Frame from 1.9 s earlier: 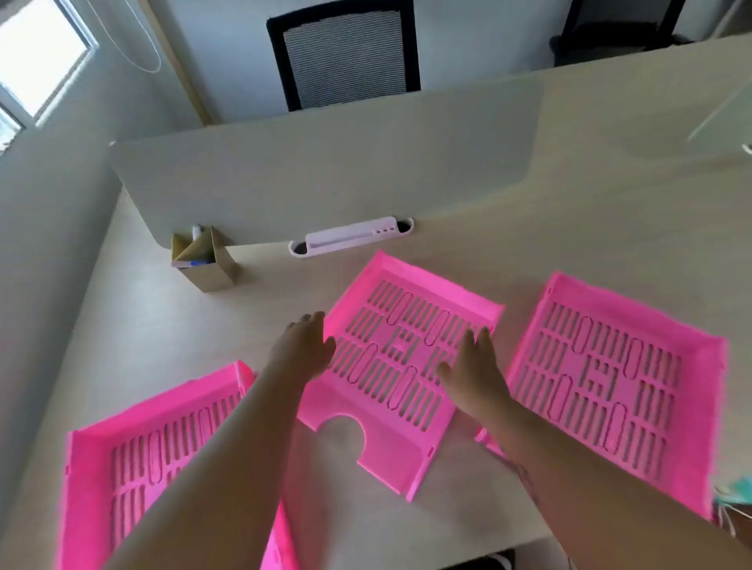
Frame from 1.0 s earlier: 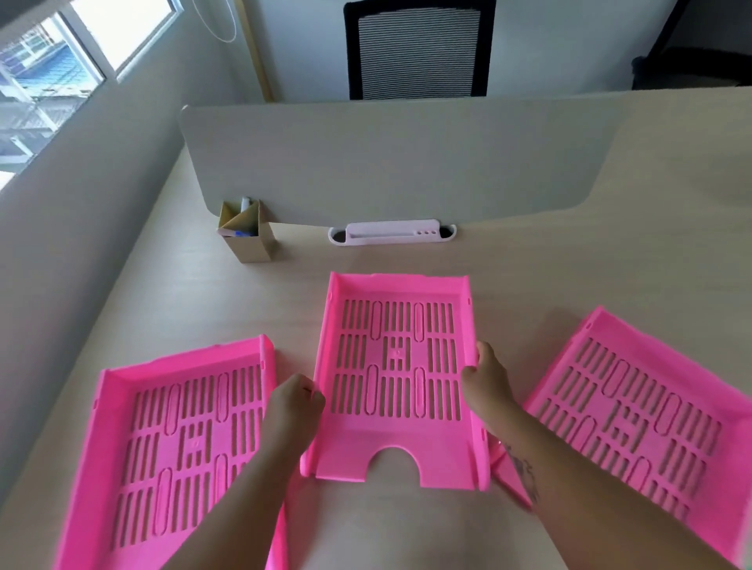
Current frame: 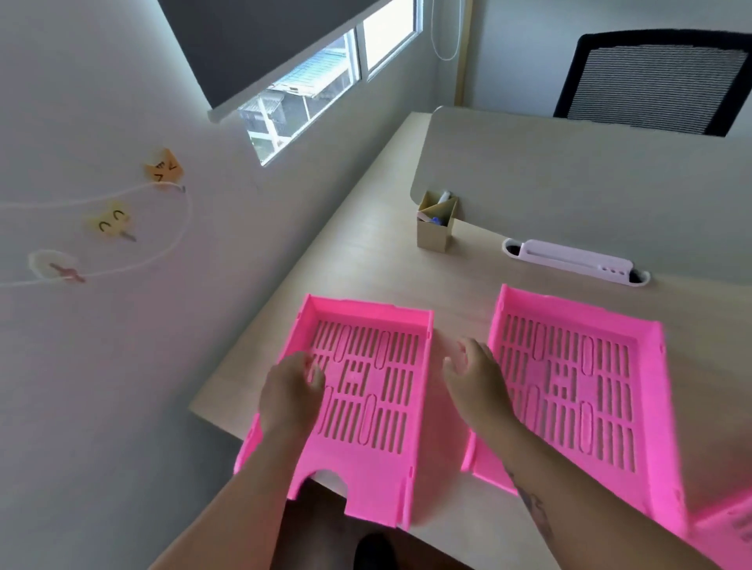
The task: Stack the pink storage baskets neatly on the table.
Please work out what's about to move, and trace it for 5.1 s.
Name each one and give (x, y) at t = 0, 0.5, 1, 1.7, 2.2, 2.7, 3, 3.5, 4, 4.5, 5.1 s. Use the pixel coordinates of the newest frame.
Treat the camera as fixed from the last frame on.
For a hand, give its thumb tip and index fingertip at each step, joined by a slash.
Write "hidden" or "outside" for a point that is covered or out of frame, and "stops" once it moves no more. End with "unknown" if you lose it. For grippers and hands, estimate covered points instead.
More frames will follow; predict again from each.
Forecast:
pink slotted plastic tray: (353, 390) (350, 366) (535, 362) (576, 383) (583, 378) (578, 374) (569, 371) (575, 381) stops
pink slotted plastic tray: (729, 531) (729, 531) (729, 531) (729, 531) (729, 531) (729, 531) (729, 531) (729, 531) outside outside (570, 344)
left hand: (314, 368)/(314, 368) (273, 361)/(269, 380) (449, 334)/(443, 351) (488, 362)/(484, 376) (499, 368)/(494, 372) (489, 395)/(499, 416) (494, 387)/(482, 384) (749, 453)/(747, 420) (748, 509)/(731, 504) outside (486, 342)/(479, 359)
right hand: (450, 358)/(459, 337) (434, 370)/(440, 349) (656, 383)/(649, 366) (684, 395)/(680, 374) (697, 391)/(677, 391) (699, 453)/(663, 479) (694, 440)/(661, 453) outside outside outside (737, 376)/(710, 358)

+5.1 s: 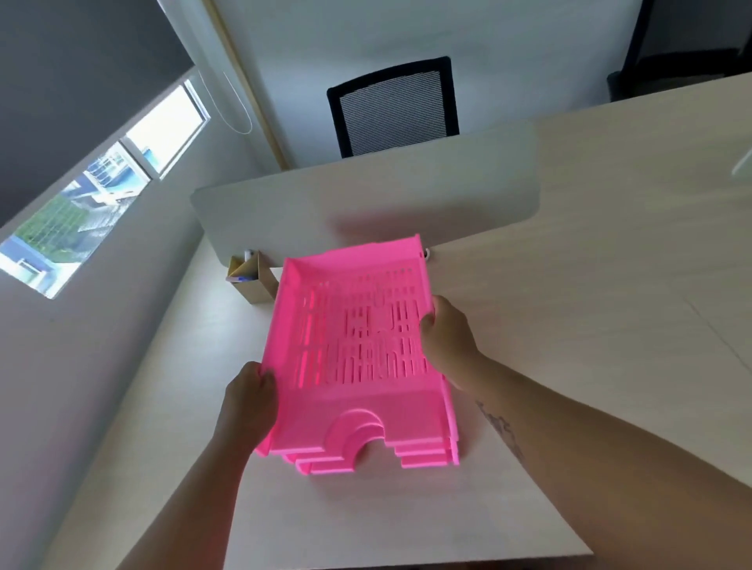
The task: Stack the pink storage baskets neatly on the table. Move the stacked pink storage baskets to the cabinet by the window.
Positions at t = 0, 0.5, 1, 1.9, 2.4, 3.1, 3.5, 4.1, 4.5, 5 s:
pink slotted plastic tray: (376, 405) (376, 405) (376, 405) (368, 389) (359, 384) outside hidden hidden hidden hidden
pink slotted plastic tray: (374, 374) (374, 374) (374, 374) (368, 364) (355, 353) outside hidden hidden hidden hidden
pink slotted plastic tray: (356, 335) (359, 339) (354, 341) (358, 337) (341, 324) outside hidden hidden hidden hidden
left hand: (261, 370)/(266, 386) (277, 366)/(282, 377) (284, 378)/(291, 383) (297, 419)/(308, 411) (275, 400)/(289, 402) outside unknown
right hand: (432, 311)/(424, 305) (433, 313)/(429, 307) (423, 340)/(425, 322) (425, 403)/(432, 399) (418, 369)/(418, 368) (129, 496)/(128, 491) unknown

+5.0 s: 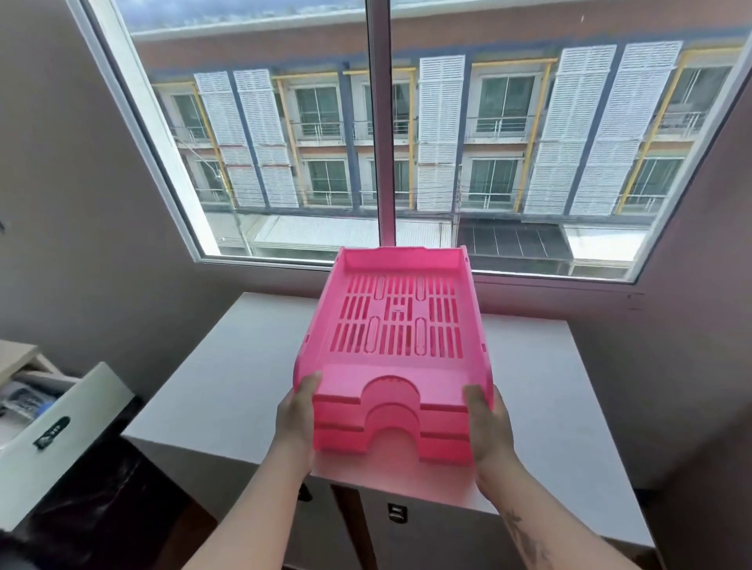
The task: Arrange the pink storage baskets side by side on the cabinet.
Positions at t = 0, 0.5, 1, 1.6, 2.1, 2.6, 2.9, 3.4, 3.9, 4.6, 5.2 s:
pink slotted plastic tray: (395, 382) (375, 366) (375, 366) (375, 366) (375, 366) (375, 366) (375, 366) (375, 366) (375, 366) (386, 358) (381, 348)
pink slotted plastic tray: (396, 353) (395, 344) (395, 344) (395, 344) (395, 344) (389, 343) (376, 338) (476, 345) (545, 395) (537, 393) (510, 364)
pink slotted plastic tray: (397, 320) (393, 317) (260, 305) (235, 355) stops
left hand: (322, 371)/(329, 375) (311, 334)/(327, 325) (159, 326)/(174, 310) (145, 388)/(154, 370) (224, 314)/(225, 305) (318, 342)/(333, 331) (304, 338)/(316, 337) (399, 338)/(405, 340) (468, 379)/(466, 377) (467, 436)/(438, 392) (450, 414)/(429, 375)
right hand: (466, 388)/(460, 372) (468, 341)/(452, 343) (303, 328)/(310, 319) (276, 376)/(289, 358) (315, 293)/(328, 282) (460, 361)/(458, 351) (444, 362)/(440, 350) (571, 385)/(556, 368) (660, 451)/(643, 423) (526, 481)/(523, 426) (502, 435)/(503, 392)

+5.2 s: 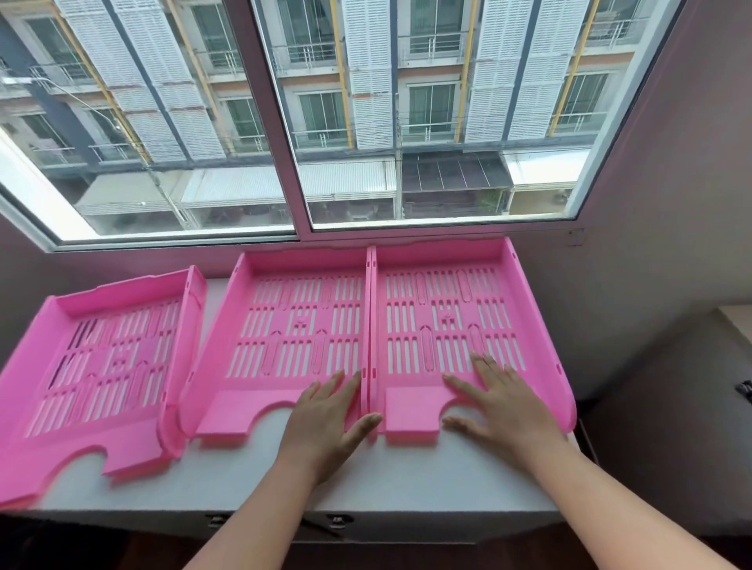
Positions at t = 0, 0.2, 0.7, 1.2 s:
pink slotted plastic tray: (112, 374) (112, 374) (109, 374) (153, 341)
left hand: (380, 415)/(356, 361) (379, 420)/(358, 362) (207, 408)/(160, 375) (204, 395)/(188, 349)
right hand: (443, 419)/(442, 366) (441, 417)/(440, 366) (324, 412)/(373, 351) (361, 397)/(388, 353)

